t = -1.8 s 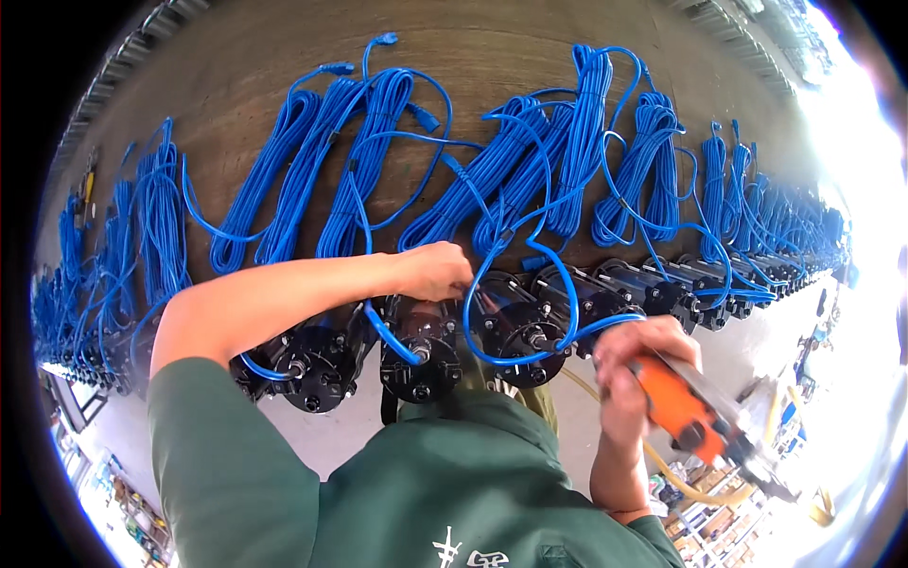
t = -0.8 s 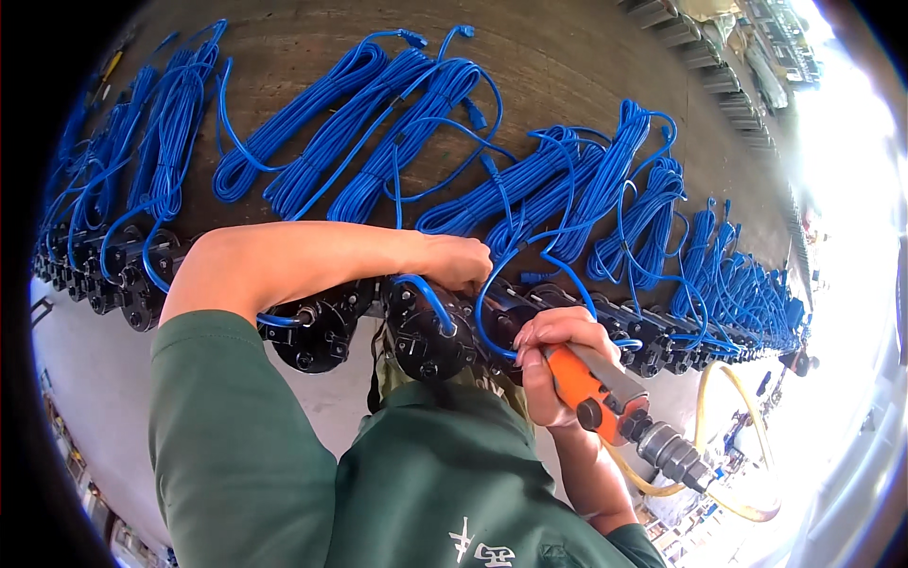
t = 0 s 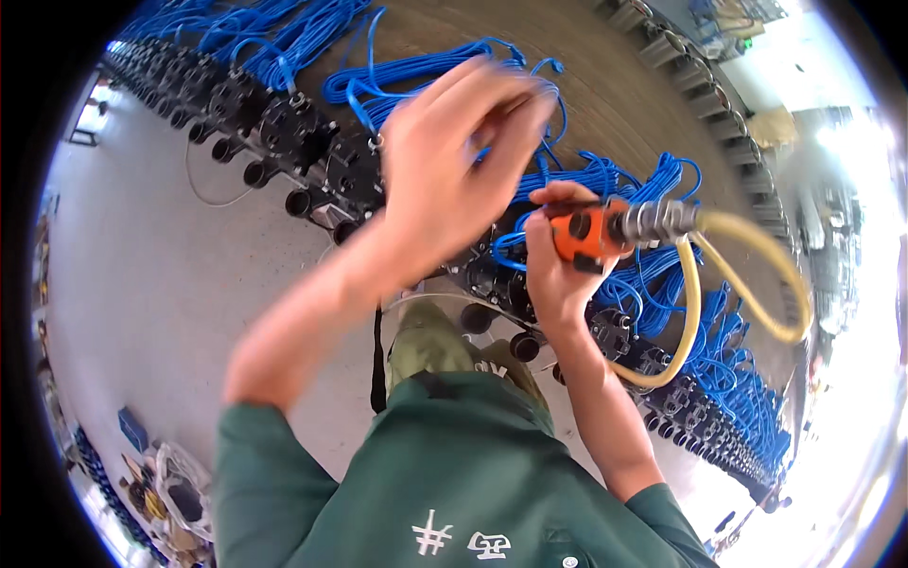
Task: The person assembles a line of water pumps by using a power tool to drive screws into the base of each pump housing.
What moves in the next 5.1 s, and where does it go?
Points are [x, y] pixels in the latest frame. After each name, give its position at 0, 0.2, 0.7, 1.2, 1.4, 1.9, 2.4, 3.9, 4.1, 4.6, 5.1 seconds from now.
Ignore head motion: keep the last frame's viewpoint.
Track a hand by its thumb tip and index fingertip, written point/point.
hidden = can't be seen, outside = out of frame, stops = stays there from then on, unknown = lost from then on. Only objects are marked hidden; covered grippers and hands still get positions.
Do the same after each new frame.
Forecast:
orange pneumatic screwdriver with yellow hose: [589, 231] [684, 313] [665, 396] [645, 354] [636, 340] [615, 330] [541, 264] [611, 314] [642, 330] [582, 222] [749, 414]
left hand: [523, 126]/[522, 122] [464, 292]/[463, 291] [507, 288]/[518, 284] [510, 284]/[519, 277] [509, 286]/[518, 279] [512, 300]/[461, 272] [516, 295]/[469, 251] [513, 296]/[479, 238] [515, 300]/[480, 237] [516, 312]/[504, 254] [499, 306]/[471, 278]
right hand: [536, 213]/[552, 193] [607, 254]/[638, 212] [633, 369]/[654, 330] [606, 332]/[620, 295] [591, 321]/[606, 290] [554, 318]/[559, 281] [491, 274]/[494, 247] [554, 306]/[566, 281] [579, 318]/[589, 274] [528, 208]/[544, 185] [710, 382]/[748, 338]

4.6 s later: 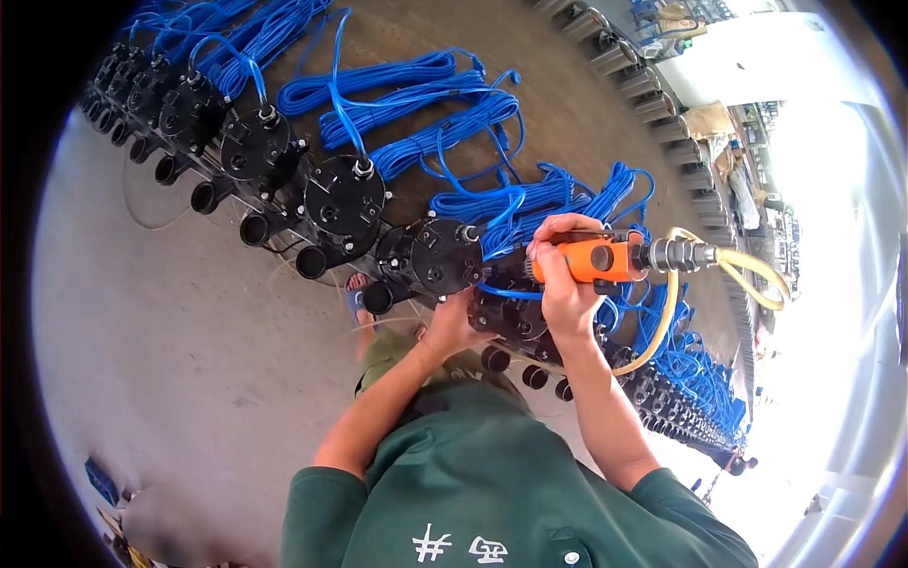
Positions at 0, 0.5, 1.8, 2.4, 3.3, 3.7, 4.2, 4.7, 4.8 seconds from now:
orange pneumatic screwdriver with yellow hose: [593, 260] [736, 408] [615, 355] [707, 407] [664, 361] [724, 377] [651, 354] [637, 329] [647, 323]
left hand: [495, 330]/[481, 274] [479, 326]/[455, 301] [490, 333]/[490, 324] [567, 291]/[571, 293] [528, 313]/[529, 313] [494, 307]/[492, 299] [500, 305]/[498, 298] [636, 222]/[632, 215] [634, 300]/[637, 295]
right hand: [540, 244]/[558, 223] [706, 389]/[734, 354] [576, 361]/[585, 339] [677, 388]/[694, 379] [637, 331]/[647, 321] [680, 359]/[696, 344] [612, 324]/[628, 310] [600, 307]/[610, 293] [599, 303]/[613, 286]

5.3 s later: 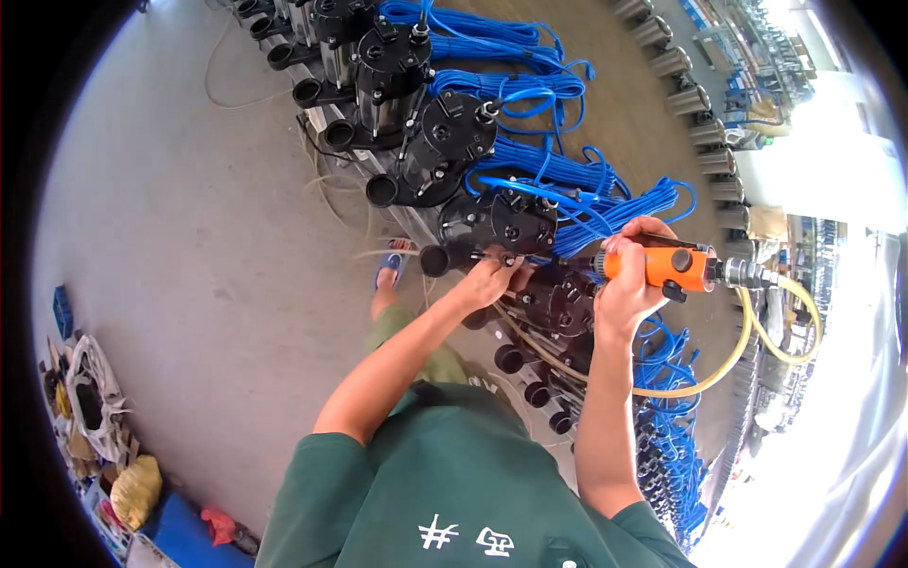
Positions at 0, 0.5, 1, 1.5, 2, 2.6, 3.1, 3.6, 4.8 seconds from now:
orange pneumatic screwdriver with yellow hose: [664, 267] [660, 265] [657, 256] [728, 421] [668, 392] [648, 366] [614, 298] [682, 311] [666, 264]
left hand: [519, 256]/[529, 261] [512, 253]/[524, 269] [513, 265]/[522, 258] [497, 326]/[494, 313] [514, 322]/[512, 322] [519, 318]/[501, 260] [516, 312]/[506, 263] [509, 308]/[488, 276] [516, 323]/[526, 256]
right hand: [625, 238]/[645, 221] [623, 244]/[641, 225] [618, 235]/[634, 219] [706, 386]/[727, 352] [635, 362]/[658, 336] [612, 345]/[630, 318] [561, 285]/[575, 268] [658, 291]/[668, 286] [627, 246]/[642, 226]

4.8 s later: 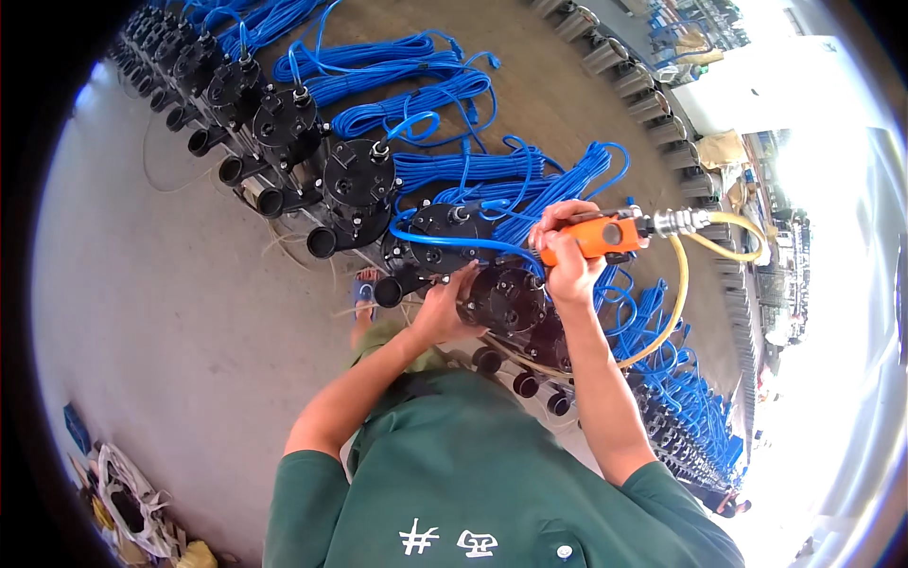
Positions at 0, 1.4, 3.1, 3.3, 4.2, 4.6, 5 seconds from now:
orange pneumatic screwdriver with yellow hose: [596, 239] [630, 354] [607, 351] [601, 341] [647, 366] [646, 393] [611, 350]
left hand: [483, 326]/[473, 262] [488, 323]/[474, 256] [490, 320]/[470, 262] [491, 319]/[470, 258] [481, 332]/[481, 321] stops
right hand: [552, 233]/[562, 209] [588, 343]/[605, 316] [567, 333]/[582, 318] [557, 328]/[572, 309] [614, 353]/[634, 333] [605, 374]/[624, 353] [567, 343]/[579, 326]

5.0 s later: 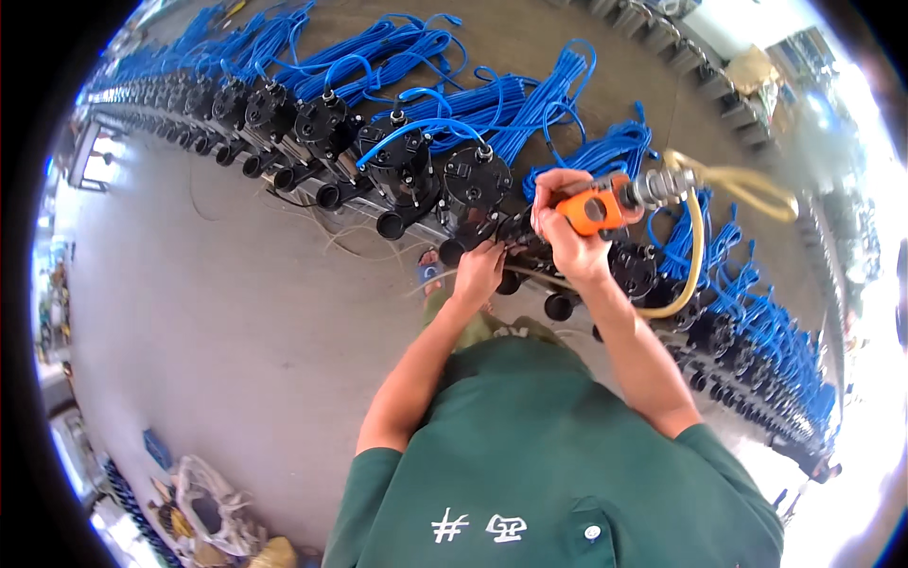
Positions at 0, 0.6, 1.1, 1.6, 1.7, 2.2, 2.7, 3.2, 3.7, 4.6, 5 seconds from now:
orange pneumatic screwdriver with yellow hose: [596, 209] [603, 241] [719, 295] [703, 245] [692, 232] [684, 242] [704, 228] [680, 234] [679, 224] [700, 260] [651, 180]
left hand: [502, 254]/[503, 246] [504, 262]/[504, 246] [539, 215]/[546, 224] [532, 238]/[537, 237] [536, 241]/[539, 237] [537, 243]/[539, 243] [539, 240]/[540, 239] [536, 241]/[541, 242] [540, 241]/[540, 239] [512, 229]/[514, 226] [513, 226]/[515, 222]
right hand: [539, 211]/[544, 185] [566, 227]/[560, 192] [673, 260]/[689, 251] [656, 221]/[679, 213] [648, 206]/[668, 203] [635, 215]/[651, 211] [671, 202]/[696, 207] [639, 212]/[658, 209] [640, 200]/[646, 202] [661, 235]/[689, 232] [604, 174]/[634, 157]

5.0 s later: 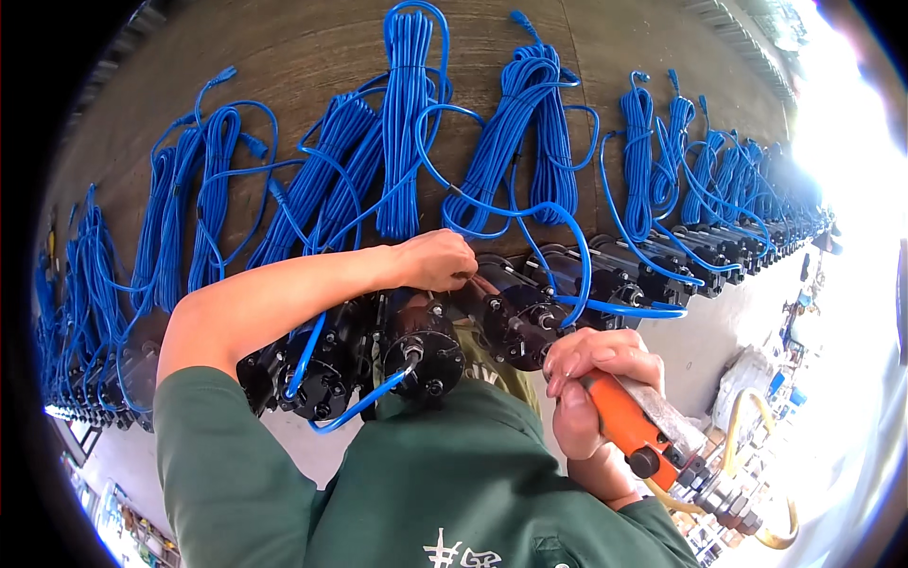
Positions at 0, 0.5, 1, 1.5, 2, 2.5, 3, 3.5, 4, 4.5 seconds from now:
orange pneumatic screwdriver with yellow hose: [636, 426] [594, 367] [745, 502] [696, 427] [663, 407] [660, 382] [632, 362] [626, 373] [559, 368] [573, 308]
left hand: [460, 281]/[458, 274] [457, 265]/[454, 258] [560, 412]/[559, 395] [517, 289]/[536, 289] [517, 287]/[525, 282] [517, 292]/[525, 286] [509, 310]/[489, 308] [520, 300]/[453, 284] [517, 302]/[456, 289] [525, 309]/[467, 272]
right hand: [573, 382]/[610, 356] [520, 338]/[535, 304] [741, 498]/[783, 484] [658, 416]/[677, 392] [624, 399]/[631, 370] [621, 374]/[630, 348] [580, 364]/[587, 346] [577, 377]/[571, 365] [504, 380]/[502, 371] [508, 310]/[508, 294]

